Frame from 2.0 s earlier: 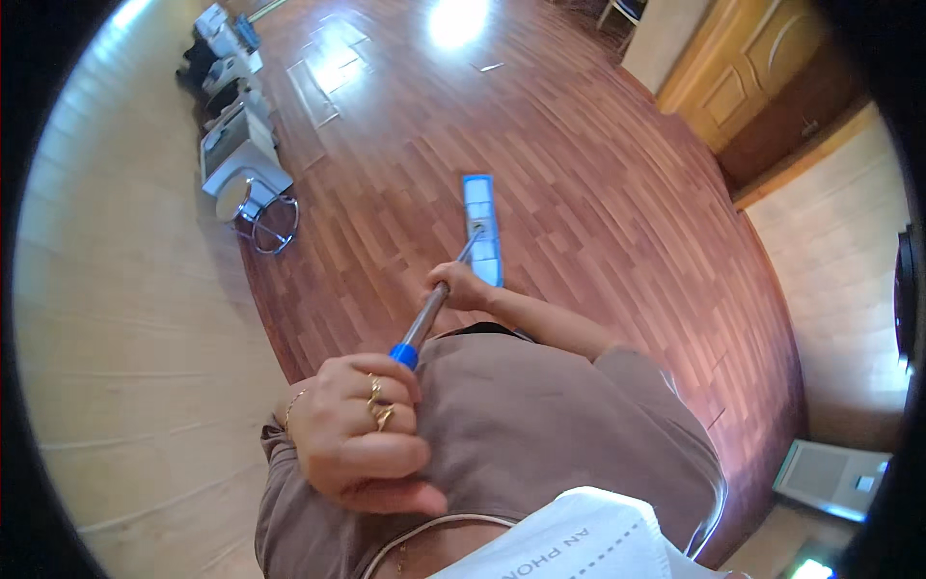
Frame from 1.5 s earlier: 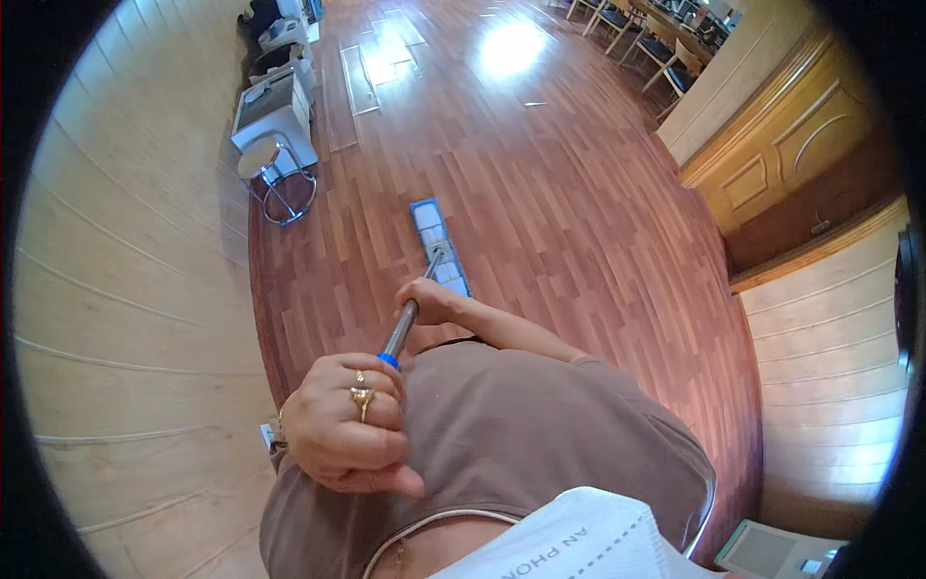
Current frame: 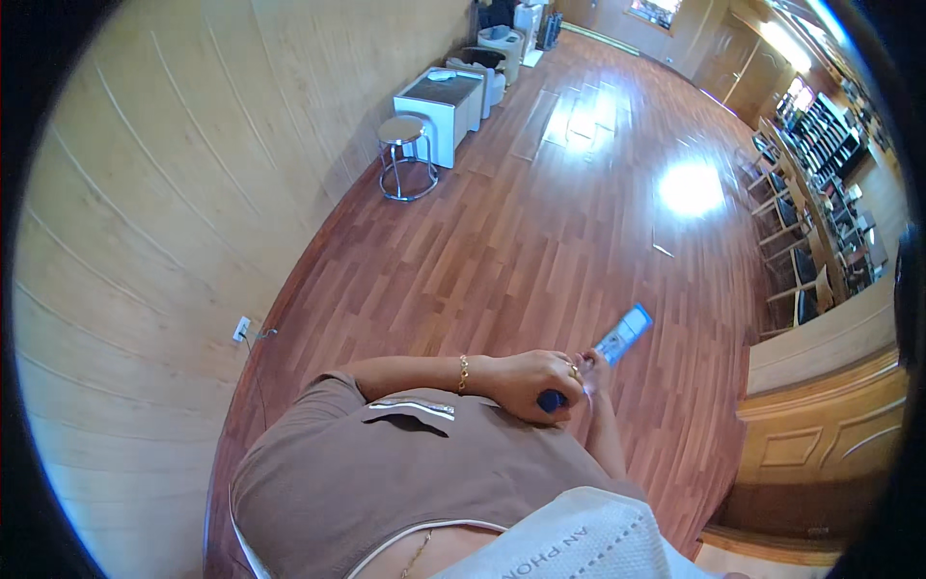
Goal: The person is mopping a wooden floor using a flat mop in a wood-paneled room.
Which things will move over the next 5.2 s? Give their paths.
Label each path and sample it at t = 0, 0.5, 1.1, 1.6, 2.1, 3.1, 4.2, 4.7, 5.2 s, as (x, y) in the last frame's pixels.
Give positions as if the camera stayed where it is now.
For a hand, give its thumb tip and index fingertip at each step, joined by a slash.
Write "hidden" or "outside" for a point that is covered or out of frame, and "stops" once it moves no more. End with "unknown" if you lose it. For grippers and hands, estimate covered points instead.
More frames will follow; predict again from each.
blue flat mop with metal handle: (618, 340) (539, 328) (531, 334) (529, 336) (643, 385) (753, 92) hidden hidden hidden
left hand: (561, 416)/(558, 406) (612, 484)/(592, 462) (613, 417)/(605, 407) (629, 416)/(623, 412) (682, 372)/(674, 373) (694, 161)/(697, 172) (870, 227)/(869, 223) unknown
right hand: (576, 355)/(581, 357) (533, 351)/(519, 352) (757, 557)/(755, 519) (795, 528)/(775, 502) (848, 416)/(831, 403) (785, 91)/(782, 89) unknown

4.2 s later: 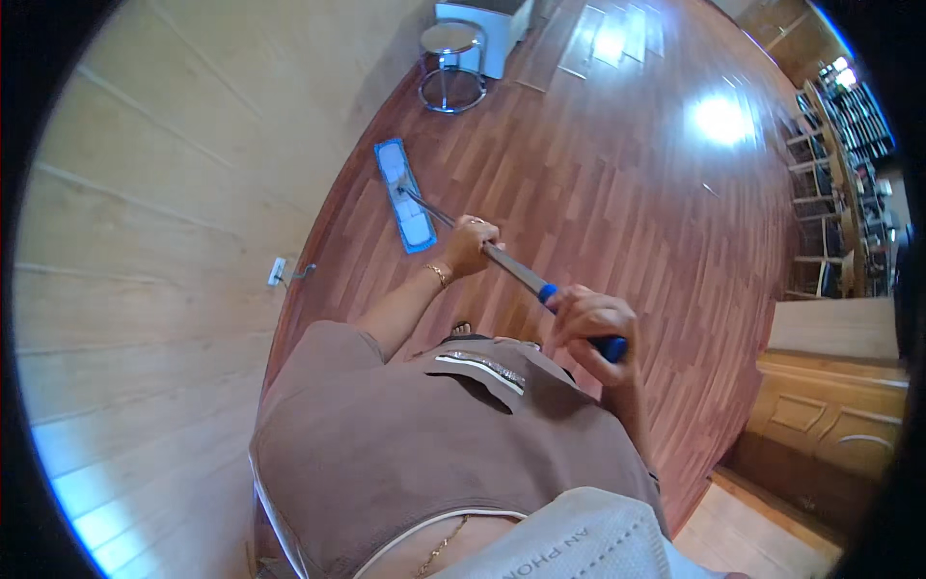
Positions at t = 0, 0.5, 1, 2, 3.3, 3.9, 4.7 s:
blue flat mop with metal handle: (402, 190) (266, 292) (262, 180) (435, 180) (453, 211) (426, 185) (421, 203)
left hand: (502, 250)/(488, 248) (456, 421)/(445, 405) (370, 317)/(365, 305) (467, 238)/(469, 237) (437, 296)/(438, 294) (455, 239)/(451, 240) (465, 250)/(462, 242)
right hand: (568, 351)/(564, 347) outside (166, 481)/(196, 486) (399, 291)/(402, 294) (334, 318)/(354, 319) (376, 293)/(386, 285) (372, 274)/(387, 266)

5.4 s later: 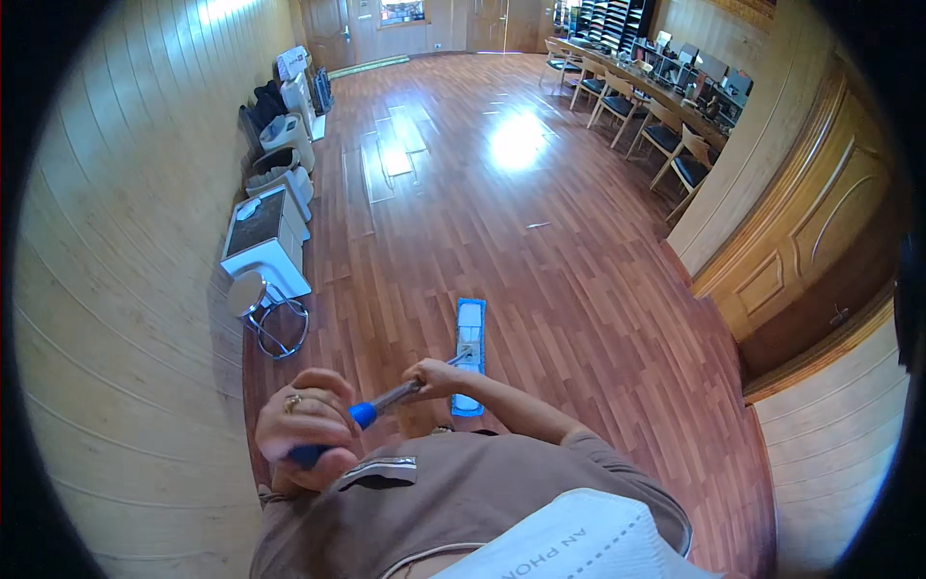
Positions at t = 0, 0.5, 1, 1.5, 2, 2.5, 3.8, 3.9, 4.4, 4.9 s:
blue flat mop with metal handle: (467, 353) (492, 349) (594, 405) (639, 469) (598, 537) (456, 496) outside outside outside outside
left hand: (360, 479)/(317, 412) (367, 431)/(355, 409) (489, 469)/(487, 456) (533, 526)/(538, 517) (450, 559)/(458, 557) (253, 540)/(253, 535) outside outside outside outside
right hand: (409, 402)/(417, 389) (429, 378)/(440, 378) (520, 400)/(532, 409) (560, 448)/(570, 458) (535, 493)/(543, 504) (407, 459)/(426, 467) outside outside outside outside

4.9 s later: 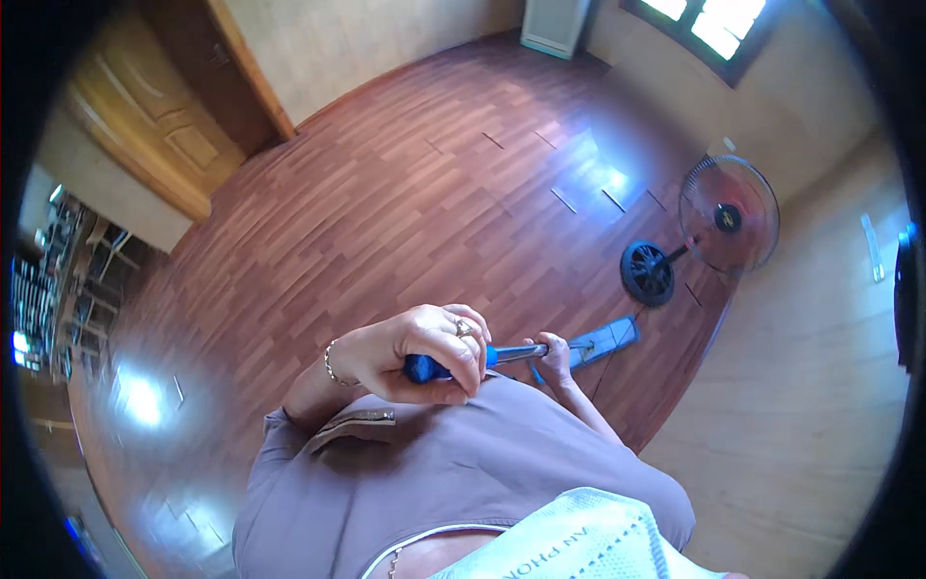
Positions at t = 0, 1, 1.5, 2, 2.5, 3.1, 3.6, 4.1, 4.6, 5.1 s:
blue flat mop with metal handle: (586, 347) (324, 257) (280, 353) (392, 267) (563, 233) (502, 263) (346, 343) (260, 410) (273, 382) (291, 384)
left hand: (467, 407)/(465, 403) (394, 402)/(382, 394) (375, 528)/(345, 519) (325, 573)/(304, 546) (484, 373)/(479, 361) (403, 401)/(394, 390) outside unknown
right hand: (524, 341)/(537, 347) (350, 338)/(351, 323) (325, 416)/(324, 415) (382, 375)/(384, 365) (523, 294)/(527, 288) (465, 316)/(458, 300) (379, 436)/(354, 407) (429, 470)/(428, 517) (492, 499)/(541, 466) (595, 454)/(588, 440)

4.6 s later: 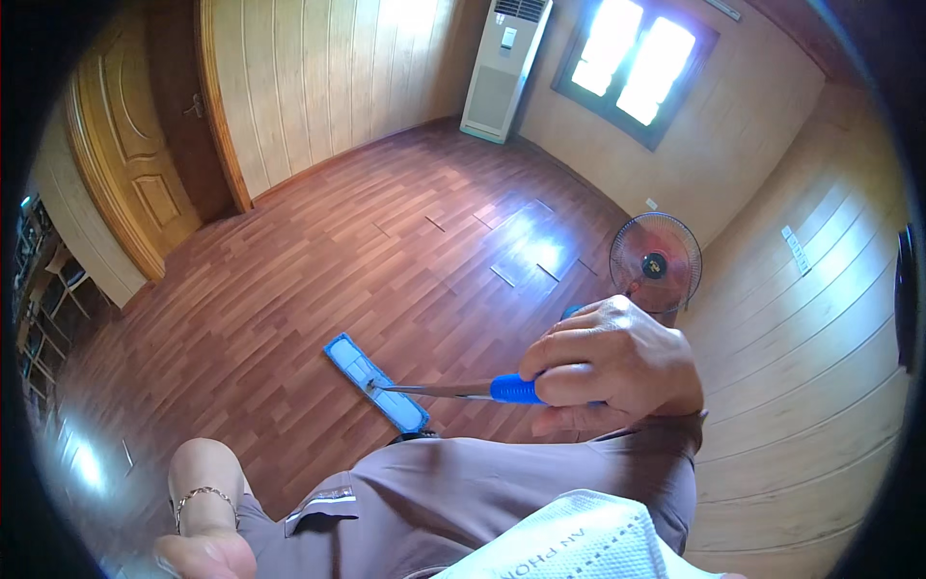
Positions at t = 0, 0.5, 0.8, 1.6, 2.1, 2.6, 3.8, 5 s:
blue flat mop with metal handle: (376, 385) (343, 411) (323, 405) (249, 420) (185, 466) outside (389, 391) (298, 448)
left hand: outside (326, 539)/(314, 522) (493, 428)/(497, 399) (378, 400)/(367, 398) (279, 419)/(272, 431) (314, 542)/(317, 558) (502, 421)/(494, 419) (470, 409)/(463, 404)
right hand: (539, 429)/(564, 395) (583, 409)/(577, 400) (603, 446)/(595, 437) (411, 429)/(418, 416) (264, 479)/(255, 447) outside (629, 430)/(625, 426) (621, 386)/(595, 371)

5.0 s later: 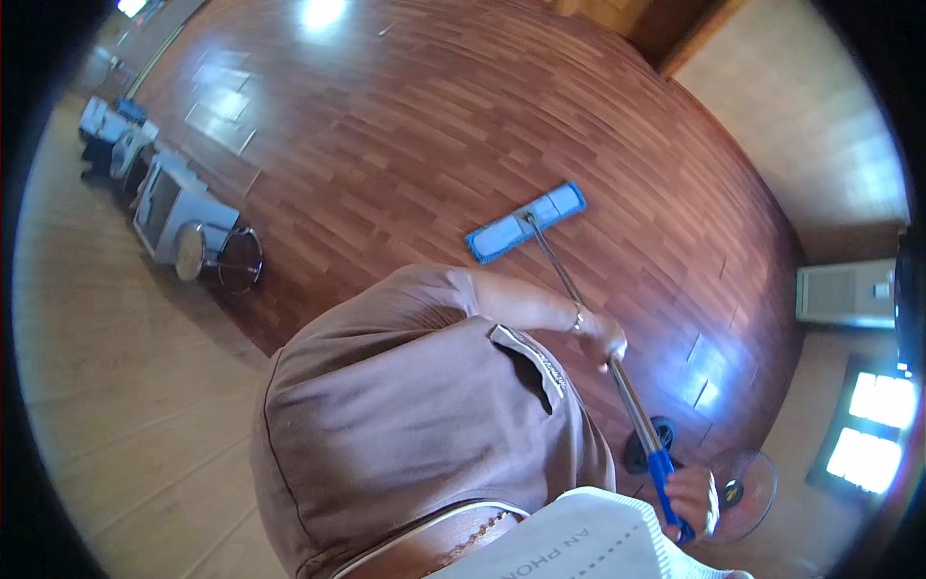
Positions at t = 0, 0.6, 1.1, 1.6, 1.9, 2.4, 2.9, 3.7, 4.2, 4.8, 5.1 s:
blue flat mop with metal handle: (528, 220) (347, 129) (261, 255) (249, 324) (268, 326) (362, 260) (324, 241) (201, 192) (189, 152) (184, 165) (203, 191)
left hand: (598, 372)/(601, 364) (459, 203)/(451, 193) (399, 255)/(388, 253) (368, 289)/(359, 294) (406, 298)/(400, 294) (532, 323)/(526, 317) (496, 305)/(497, 293) (315, 316)/(307, 316) (300, 263)/(299, 269) (223, 243)/(240, 237) (272, 343)/(263, 334)
right hand: (659, 529)/(672, 505) (502, 248)/(503, 253) (464, 261)/(470, 257) (436, 304)/(439, 295) (497, 338)/(495, 322) (657, 391)/(657, 359) (592, 375)/(585, 349) (337, 184)/(331, 171) (271, 139)/(265, 135) (238, 235)/(242, 246) (253, 334)/(261, 342)

